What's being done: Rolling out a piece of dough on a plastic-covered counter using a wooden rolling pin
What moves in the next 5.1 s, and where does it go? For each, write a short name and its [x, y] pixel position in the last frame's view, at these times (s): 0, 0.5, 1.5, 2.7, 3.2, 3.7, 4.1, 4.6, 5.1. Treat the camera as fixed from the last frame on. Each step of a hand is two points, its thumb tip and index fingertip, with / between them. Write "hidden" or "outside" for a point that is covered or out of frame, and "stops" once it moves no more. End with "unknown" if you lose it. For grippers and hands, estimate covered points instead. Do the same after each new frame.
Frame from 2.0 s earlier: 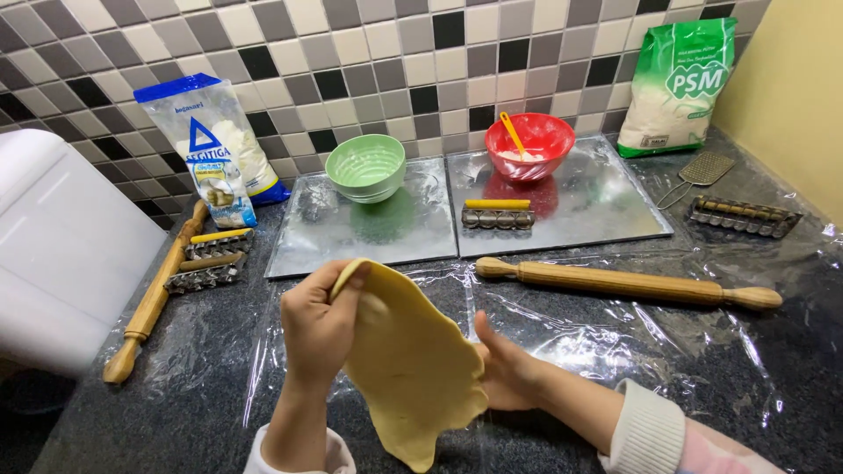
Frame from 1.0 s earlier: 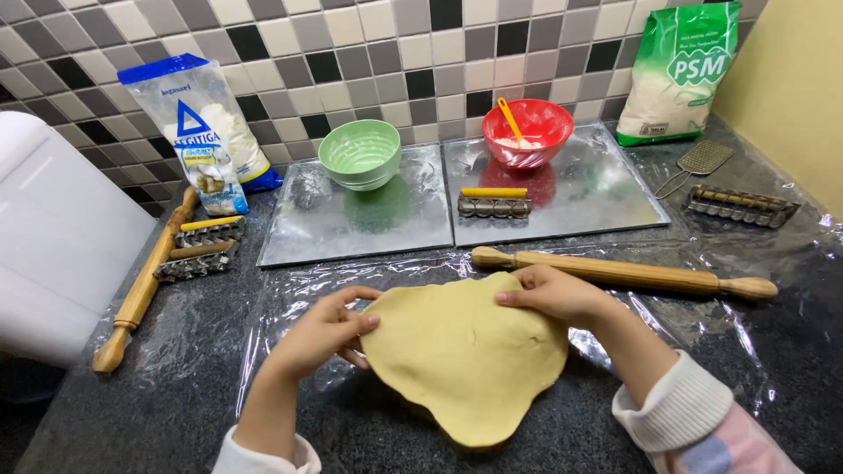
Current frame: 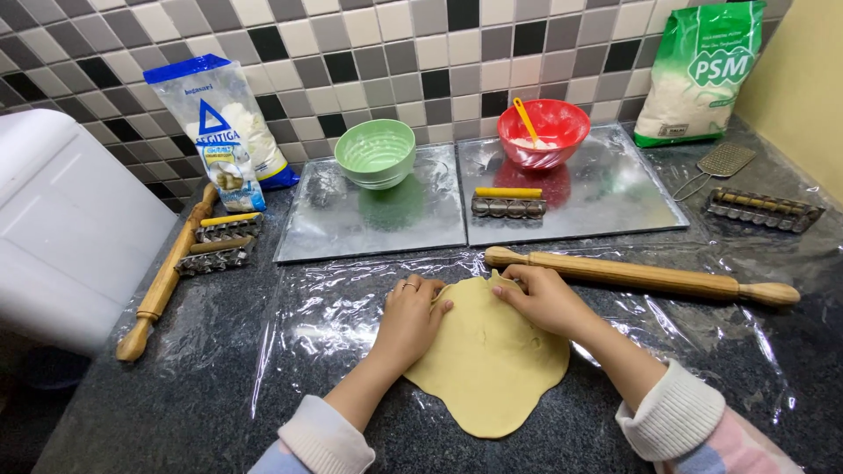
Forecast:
flat sheet of yellow dough: [489, 357] [479, 353] [468, 360] [465, 382] [456, 374] stops
wooden rolling pin: [636, 276] [636, 276] [636, 276] [636, 276] [635, 272] [496, 339] [485, 322] [486, 386] [477, 333]
left hand: [449, 304]/[441, 290] [419, 294]/[415, 291] [427, 314]/[417, 311] [466, 340]/[447, 293] [422, 296]/[409, 265] [455, 320]/[439, 265] [432, 259]/[419, 239] [455, 387]/[452, 333] [444, 293]/[438, 251]
right hand: [501, 288]/[498, 288] [505, 280]/[498, 298] [500, 307]/[502, 306] [446, 367]/[443, 305] [555, 255]/[559, 234] [474, 359]/[485, 337] [472, 264]/[485, 249] [475, 402]/[463, 346] [454, 303]/[462, 267]

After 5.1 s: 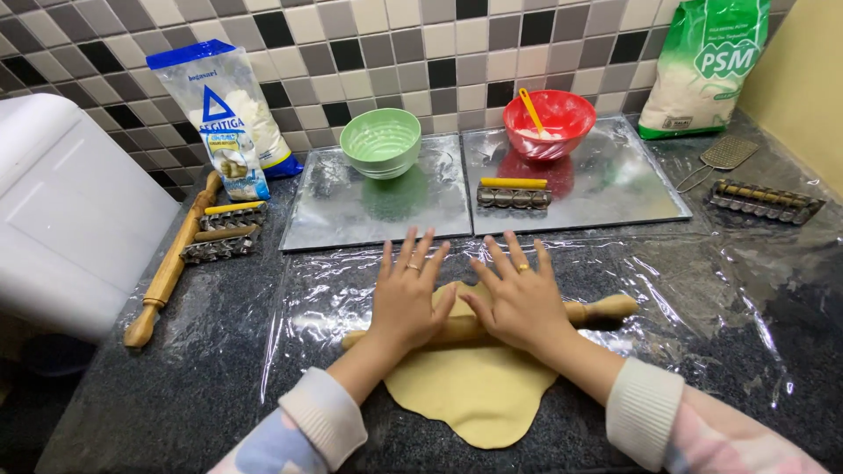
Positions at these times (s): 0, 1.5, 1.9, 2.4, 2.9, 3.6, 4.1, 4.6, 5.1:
wooden rolling pin: [487, 325] [479, 331] [491, 389] [479, 290] [474, 312] [478, 276] [545, 266] [665, 264] [671, 271]
left hand: [454, 286]/[448, 244] [414, 310]/[391, 270] [412, 458]/[378, 369] [417, 270]/[398, 238] [413, 329]/[394, 284] [422, 251]/[400, 220] [427, 250]/[419, 217] [459, 288]/[459, 256] [461, 286]/[461, 273]
right hand: [465, 296]/[471, 260] [552, 314]/[559, 281] [589, 448]/[597, 368] [530, 266]/[545, 233] [537, 321]/[542, 280] [484, 250]/[508, 227] [550, 287]/[548, 263] [653, 276]/[655, 255] [515, 317]/[516, 295]

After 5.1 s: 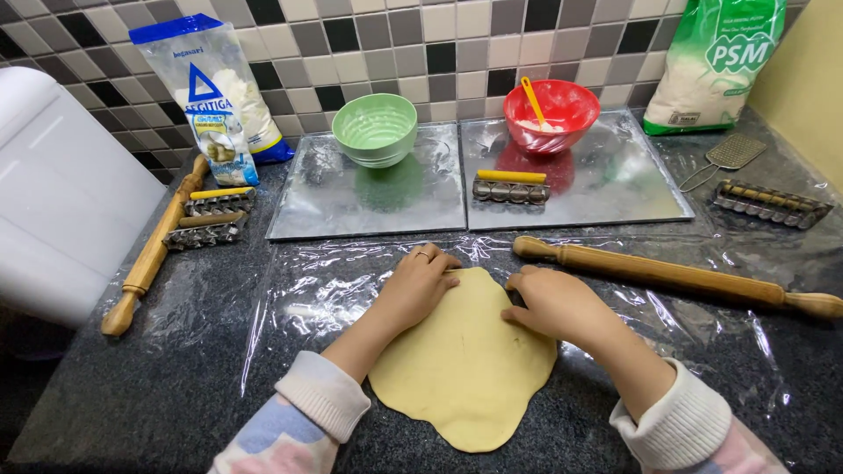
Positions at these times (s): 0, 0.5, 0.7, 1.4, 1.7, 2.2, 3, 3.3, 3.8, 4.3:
flat sheet of yellow dough: [464, 361] [462, 361] [461, 361] [458, 356] [432, 322] [467, 356] stops
left hand: [455, 282]/[454, 267] [457, 273]/[455, 269] [463, 303]/[462, 258] [439, 311]/[408, 310] [406, 244]/[393, 251] [397, 308]/[385, 305] [437, 303]/[427, 271] [443, 299]/[435, 292] [437, 296]/[437, 263] [442, 304]/[429, 251]
right hand: [508, 315]/[511, 293] [498, 319]/[501, 305] [499, 310]/[502, 311] [526, 335]/[517, 323] [468, 293]/[450, 284] [499, 288]/[488, 268] [486, 292]/[471, 278] [486, 286]/[474, 276] [503, 290]/[491, 263] [635, 283]/[643, 255]

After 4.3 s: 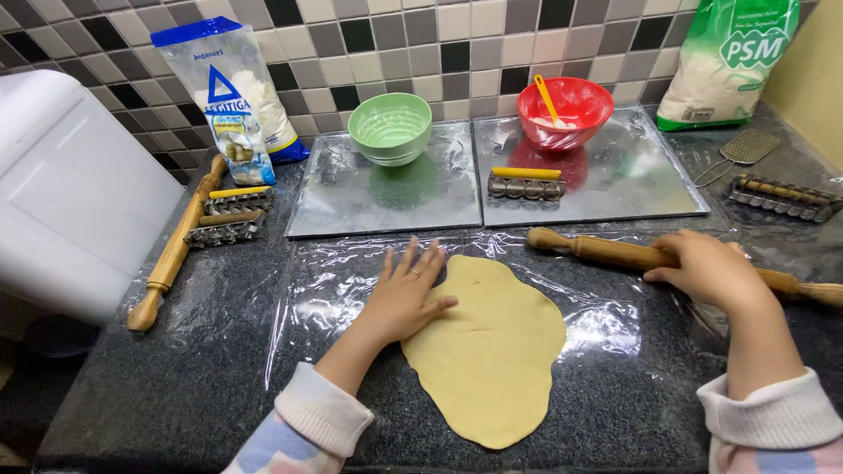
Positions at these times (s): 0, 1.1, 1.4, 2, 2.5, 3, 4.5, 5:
wooden rolling pin: [686, 266] [502, 329] [508, 369] [498, 311] [507, 385] [495, 295] [493, 301] [488, 298]
left hand: [457, 300]/[443, 248] [418, 329]/[420, 295] [412, 400]/[414, 350] [423, 295]/[418, 254] [402, 421]/[415, 386] [419, 253]/[399, 223] [426, 259]/[396, 227] [448, 325]/[431, 292]
right hand: [647, 278]/[654, 250] [518, 336]/[515, 292] [538, 401]/[526, 350] [488, 300]/[498, 259] [541, 430]/[524, 382] [493, 250]/[504, 228] [486, 264]/[503, 230] [489, 274]/[494, 259]

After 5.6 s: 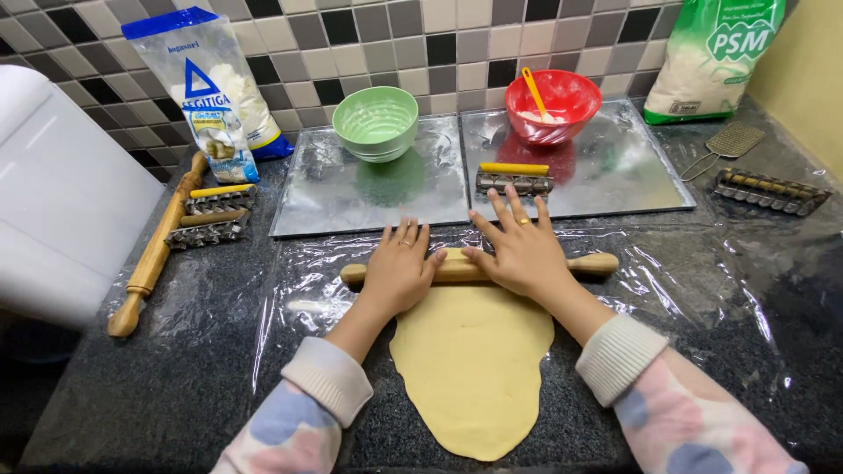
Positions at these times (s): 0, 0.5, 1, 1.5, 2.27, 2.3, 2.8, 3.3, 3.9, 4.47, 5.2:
wooden rolling pin: [479, 267] [489, 345] [477, 278] [488, 327] [477, 307] [478, 312] [476, 315] [483, 393] [474, 329] [486, 419] [479, 379]
left hand: [446, 252]/[428, 227] [439, 398]/[445, 354] [435, 257]/[415, 218] [400, 326]/[400, 280] [391, 266]/[374, 221] [391, 269]/[375, 223] [390, 280]/[379, 232] [375, 429]/[372, 369] [393, 305]/[372, 260] [364, 441]/[372, 401] [393, 397]/[381, 333]
right hand: [465, 249]/[471, 215] [501, 405]/[495, 340] [465, 258]/[467, 214] [550, 328]/[529, 291] [568, 259]/[578, 219] [568, 261]/[577, 220] [555, 268]/[569, 223] [600, 433]/[597, 370] [551, 285]/[561, 252] [603, 448]/[598, 393] [561, 386]/[574, 315]

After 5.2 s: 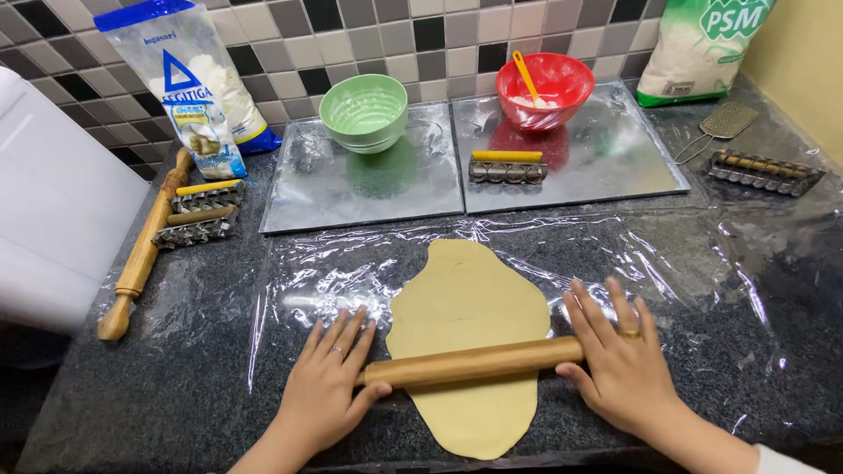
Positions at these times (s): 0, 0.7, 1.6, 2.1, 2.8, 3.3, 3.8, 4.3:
wooden rolling pin: [474, 363] [466, 277] [464, 267] [471, 311] [456, 254] [460, 264] [464, 309] [449, 260]
left hand: [389, 385]/[374, 322] [382, 235]/[366, 219] [395, 226]/[364, 202] [408, 336]/[376, 278] [400, 219]/[372, 182] [405, 254]/[378, 220] [399, 371]/[368, 293] [398, 247]/[372, 205]
right hand: [555, 367]/[567, 296] [525, 234]/[541, 205] [519, 219]/[537, 190] [537, 313]/[550, 271] [511, 206]/[524, 172] [502, 245]/[519, 206] [545, 356]/[550, 284] [512, 243]/[532, 195]

